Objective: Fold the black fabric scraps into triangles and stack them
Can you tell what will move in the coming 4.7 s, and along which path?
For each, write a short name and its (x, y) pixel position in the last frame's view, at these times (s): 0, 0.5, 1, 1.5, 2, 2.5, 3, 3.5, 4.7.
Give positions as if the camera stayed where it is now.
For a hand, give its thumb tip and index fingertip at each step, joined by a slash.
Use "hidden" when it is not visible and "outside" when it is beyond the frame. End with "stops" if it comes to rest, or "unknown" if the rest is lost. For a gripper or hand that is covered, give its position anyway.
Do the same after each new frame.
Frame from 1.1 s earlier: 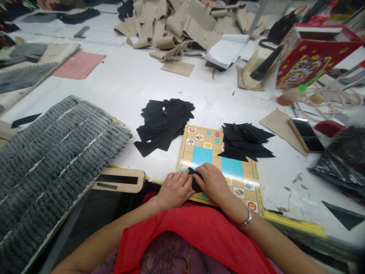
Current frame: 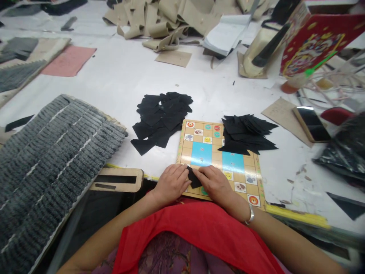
black fabric scrap: (193, 178) (197, 179) (201, 179) (200, 178) (201, 178) (201, 179) (215, 164) (233, 139) hidden
black fabric scrap: hidden hidden hidden hidden hidden hidden hidden (164, 118) (192, 183)
left hand: (189, 182)/(189, 172) (197, 188)/(195, 170) (205, 201)/(201, 174) (210, 202)/(210, 178) (210, 201)/(210, 179) (211, 204)/(212, 179) (201, 181)/(198, 162) (174, 126)/(173, 126) (188, 195)/(188, 184)
right hand: (200, 177)/(193, 171) (212, 184)/(204, 178) (218, 188)/(210, 181) (220, 190)/(212, 182) (226, 192)/(217, 183) (228, 189)/(219, 179) (243, 176)/(232, 167) (230, 153)/(231, 146) (193, 179)/(196, 176)

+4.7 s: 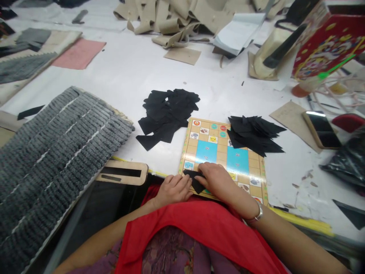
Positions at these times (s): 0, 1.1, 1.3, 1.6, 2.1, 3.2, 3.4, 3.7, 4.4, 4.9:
black fabric scrap: (196, 181) (192, 184) (193, 185) (189, 183) (189, 179) (195, 178) (194, 177) (193, 177) (201, 179) (229, 139)
left hand: (192, 193)/(192, 182) (188, 193)/(186, 175) (188, 193)/(187, 174) (180, 180)/(176, 167) (183, 183)/(183, 170) (206, 197)/(202, 176) (207, 197)/(205, 177) (206, 198)/(206, 178) (207, 190)/(204, 172) (179, 117)/(180, 120)
right hand: (198, 177)/(201, 175) (194, 183)/(190, 175) (194, 183)/(190, 176) (188, 182)/(185, 174) (200, 180)/(193, 174) (215, 189)/(208, 182) (217, 189)/(209, 181) (222, 187)/(214, 178) (224, 185)/(212, 177) (234, 171)/(226, 162)

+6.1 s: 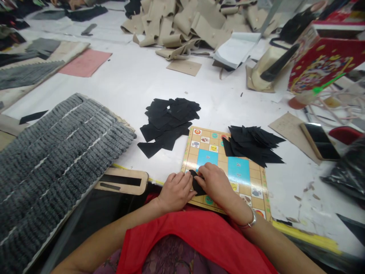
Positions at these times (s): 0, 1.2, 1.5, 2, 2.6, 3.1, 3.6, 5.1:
black fabric scrap: (196, 183) (195, 184) (194, 183) (197, 184) (200, 184) (197, 182) (197, 182) (228, 156)
black fabric scrap: (149, 148) (149, 148) (149, 148) (149, 148) (149, 148) (149, 148) (149, 148) (200, 180)
left hand: (195, 192)/(192, 177) (191, 186)/(187, 167) (190, 187)/(191, 176) (197, 191)/(196, 174) (206, 205)/(203, 180) (212, 209)/(212, 183) (213, 210)/(213, 184) (192, 192)/(196, 185)
right hand: (197, 176)/(201, 176) (198, 183)/(193, 175) (200, 182)/(194, 175) (212, 188)/(204, 181) (221, 196)/(213, 187) (223, 198)/(215, 189) (225, 198)/(217, 188) (210, 175)/(207, 168)

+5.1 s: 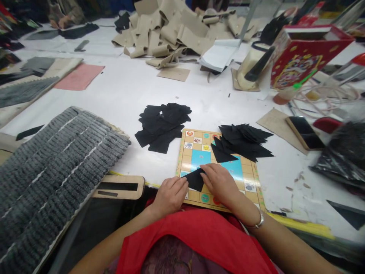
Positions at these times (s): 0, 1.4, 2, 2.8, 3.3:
black fabric scrap: (194, 180) (190, 191) (189, 190) (195, 190) (197, 189)
left hand: (187, 191)/(190, 185) (187, 198)/(185, 184) (183, 192)/(183, 183) (196, 203)/(192, 182) (205, 206)/(200, 185)
right hand: (203, 173)/(200, 167) (191, 188)/(187, 181) (189, 188)/(185, 181) (208, 196)/(202, 188) (214, 198)/(208, 192)

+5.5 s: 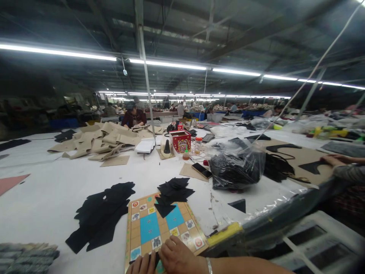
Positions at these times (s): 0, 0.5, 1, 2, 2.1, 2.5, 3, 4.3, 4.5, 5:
black fabric scrap: (156, 259) (159, 228) (163, 199) hidden hidden hidden hidden hidden hidden hidden
black fabric scrap: hidden hidden hidden (120, 198) (136, 198) (144, 224) (143, 226) (144, 226) (143, 227) (146, 225)
right hand: (161, 263)/(163, 255) (174, 231)/(168, 225) (165, 218)/(162, 210) (154, 208)/(150, 205) (156, 201)/(153, 199) (143, 218)/(140, 216) (143, 221)/(144, 219) (150, 222)/(144, 221) (149, 223)/(144, 222) (157, 220)/(151, 220)

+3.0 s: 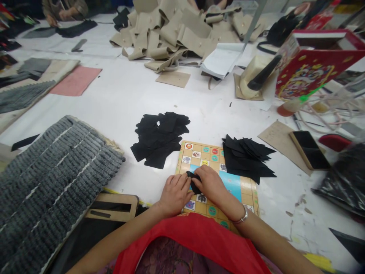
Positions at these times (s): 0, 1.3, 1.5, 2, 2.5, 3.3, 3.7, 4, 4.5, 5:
black fabric scrap: (194, 183) (195, 185) (194, 185) (197, 185) (201, 186) (201, 185) (200, 186) (201, 185) (222, 164) (234, 154)
left hand: (193, 192)/(191, 179) (189, 185)/(187, 172) (189, 186)/(190, 173) (196, 193)/(195, 178) (203, 204)/(200, 182) (214, 210)/(211, 186) (214, 212)/(213, 186) (217, 214)/(212, 185) (162, 160)/(163, 161) (161, 166)/(162, 167)
right hand: (194, 178)/(196, 177) (202, 185)/(196, 178) (201, 185)/(195, 179) (212, 190)/(204, 183) (216, 191)/(209, 184) (228, 192)/(219, 183) (222, 198)/(215, 188) (225, 196)/(214, 187) (238, 180)/(231, 170) (233, 171)/(229, 164)

